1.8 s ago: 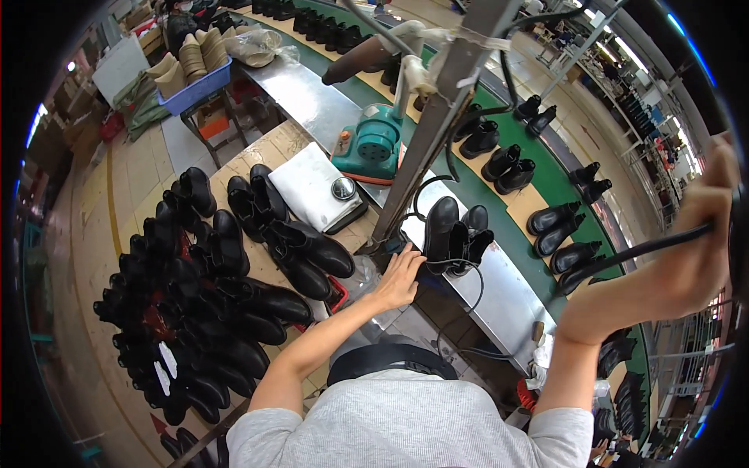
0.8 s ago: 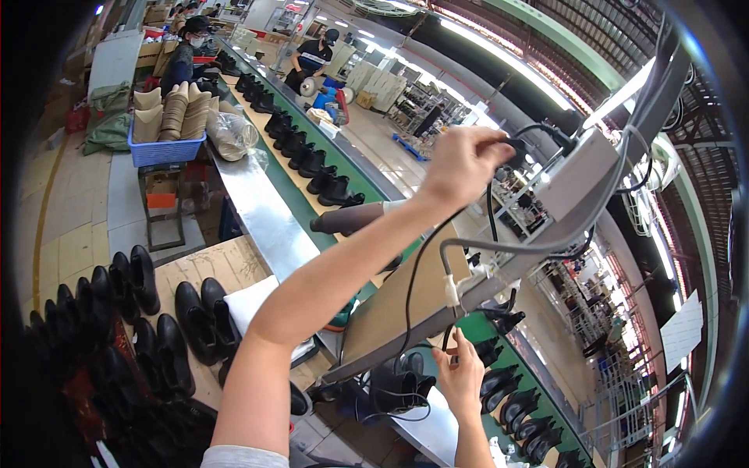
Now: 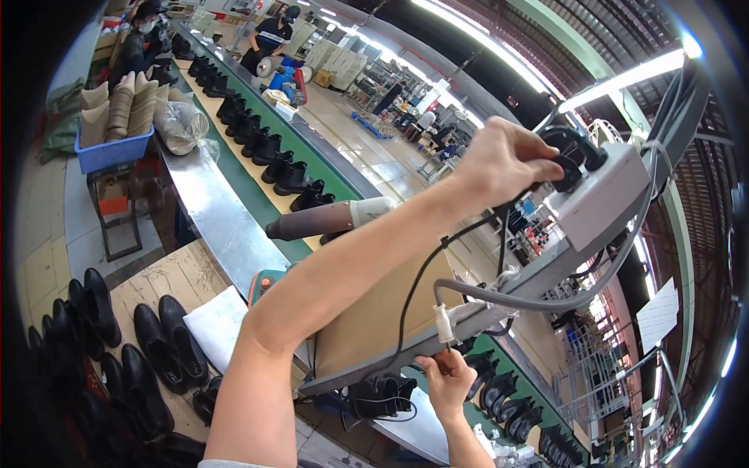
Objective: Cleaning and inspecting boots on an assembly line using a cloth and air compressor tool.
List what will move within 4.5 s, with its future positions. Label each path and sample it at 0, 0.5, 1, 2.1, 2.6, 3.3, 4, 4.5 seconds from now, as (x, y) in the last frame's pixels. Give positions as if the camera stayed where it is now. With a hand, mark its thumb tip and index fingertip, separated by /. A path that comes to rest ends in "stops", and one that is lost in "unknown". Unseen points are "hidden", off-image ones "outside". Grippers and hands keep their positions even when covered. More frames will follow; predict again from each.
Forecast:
black power plug with cord: (565, 173) (552, 163) hidden hidden hidden hidden hidden hidden
left hand: (557, 173)/(556, 161) (545, 162)/(546, 158) unknown
right hand: (423, 356)/(435, 358) (407, 356)/(424, 350) (452, 393)/(465, 371) (409, 425)/(402, 422) (393, 417)/(386, 413) (375, 445)/(373, 438) outside outside

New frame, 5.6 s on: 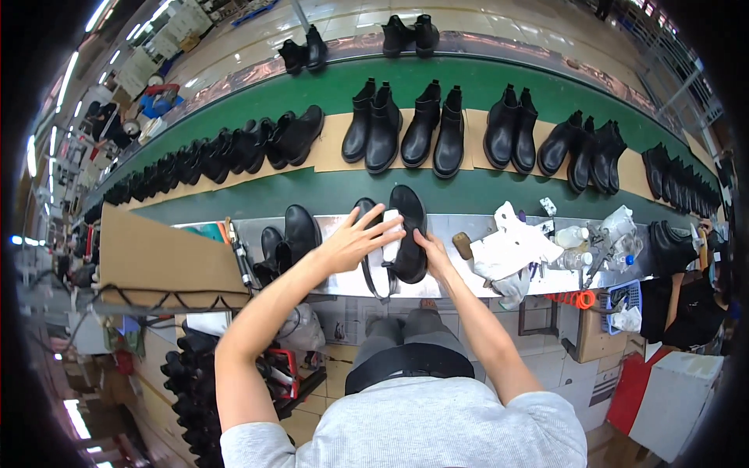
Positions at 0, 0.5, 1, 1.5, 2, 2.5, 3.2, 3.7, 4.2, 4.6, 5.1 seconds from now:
black leather ankle boot: (407, 234) (444, 246) (411, 264) (436, 271) (453, 257) (445, 263) (457, 250) (468, 265) (461, 271) stops
black leather ankle boot: (372, 255) (369, 238) (367, 228) stops
white cloth with dark stains: (513, 247) (513, 247) (513, 247) (513, 247) (513, 247) (505, 245) (553, 302) (548, 292) (558, 300) (480, 285) (516, 283)
left hand: (358, 248)/(401, 231) (376, 270)/(359, 240) (396, 198)/(401, 194) (456, 220)/(431, 183) (463, 224)/(439, 189) (455, 211)/(436, 184) (463, 204)/(446, 173) (477, 220)/(463, 188) (476, 221)/(456, 193) (474, 222)/(458, 198) (478, 231)/(466, 201)
right hand: (415, 229)/(411, 229) (433, 257)/(436, 239) (465, 247)/(445, 251) (464, 279)/(465, 275) (422, 266)/(424, 258) (521, 237)/(531, 228) (576, 298)/(580, 287) (577, 267)/(577, 260) (586, 276)/(584, 267) (483, 283)/(486, 268) (483, 288)/(489, 273)

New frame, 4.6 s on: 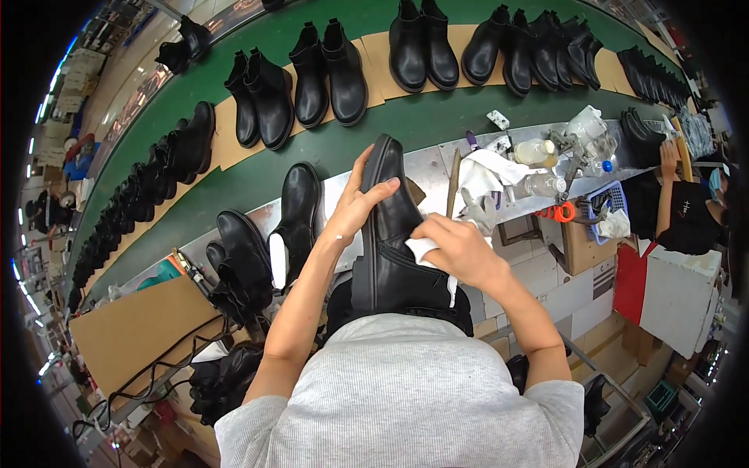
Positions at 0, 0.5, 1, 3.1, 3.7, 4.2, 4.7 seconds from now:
black leather ankle boot: (392, 246) (395, 249) (396, 249) (395, 247) (396, 246) (392, 245) (375, 233)
white cloth with dark stains: (426, 250) (470, 237) (463, 245) (454, 281) (449, 285) (444, 286) (491, 276)
left hand: (396, 183)/(374, 151) (402, 194)/(384, 153) (408, 198)/(390, 153) (400, 201)/(379, 153) (400, 200)/(382, 151) (395, 198)/(375, 150) (346, 189)/(338, 161)
right hand: (427, 251)/(424, 236) (430, 255)/(430, 240) (425, 264)/(426, 248) (435, 263)/(430, 226) (434, 260)/(432, 222) (429, 254)/(428, 222) (488, 235)/(470, 219)

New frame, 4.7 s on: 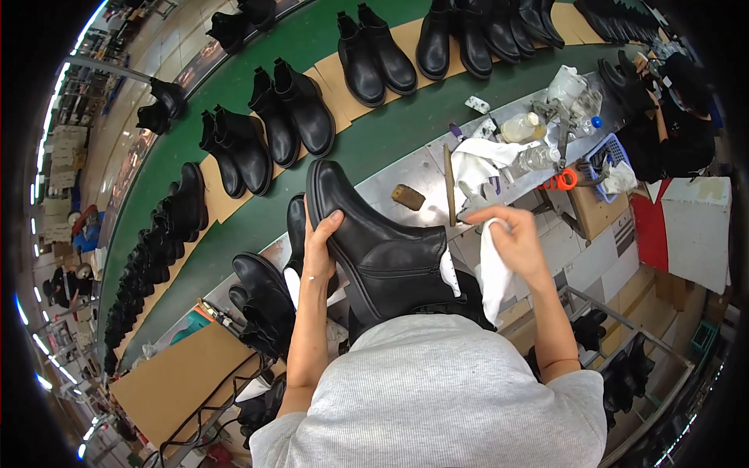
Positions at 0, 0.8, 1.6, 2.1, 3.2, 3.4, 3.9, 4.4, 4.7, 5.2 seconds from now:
black leather ankle boot: (377, 252) (360, 238) (368, 232) (366, 240) (371, 233) stops
white cloth with dark stains: (494, 271) (412, 177) stops
plain white cloth: (482, 160) (478, 151) (487, 177) (521, 122) (435, 247) (408, 257) (394, 243) (410, 250) (423, 257) (425, 260)
plastic bottle of pale yellow liquid: (520, 126) (520, 126) (514, 128) (500, 121) (515, 121) stops
left hand: (337, 217)/(325, 190) (314, 208)/(298, 183) (326, 201)/(306, 174) (332, 202)/(305, 173) (354, 194)/(319, 162) (357, 193)/(321, 162) (351, 195)/(319, 166) (357, 195)/(311, 166) stops
right hand: (486, 228)/(465, 217) (478, 149)/(478, 146) (496, 174)/(492, 145) (524, 109)/(518, 110) (404, 228)/(401, 178) (407, 230)/(404, 176) (411, 234)/(405, 217) (399, 220)/(403, 209) (402, 226)/(400, 200) (409, 234)/(403, 203)

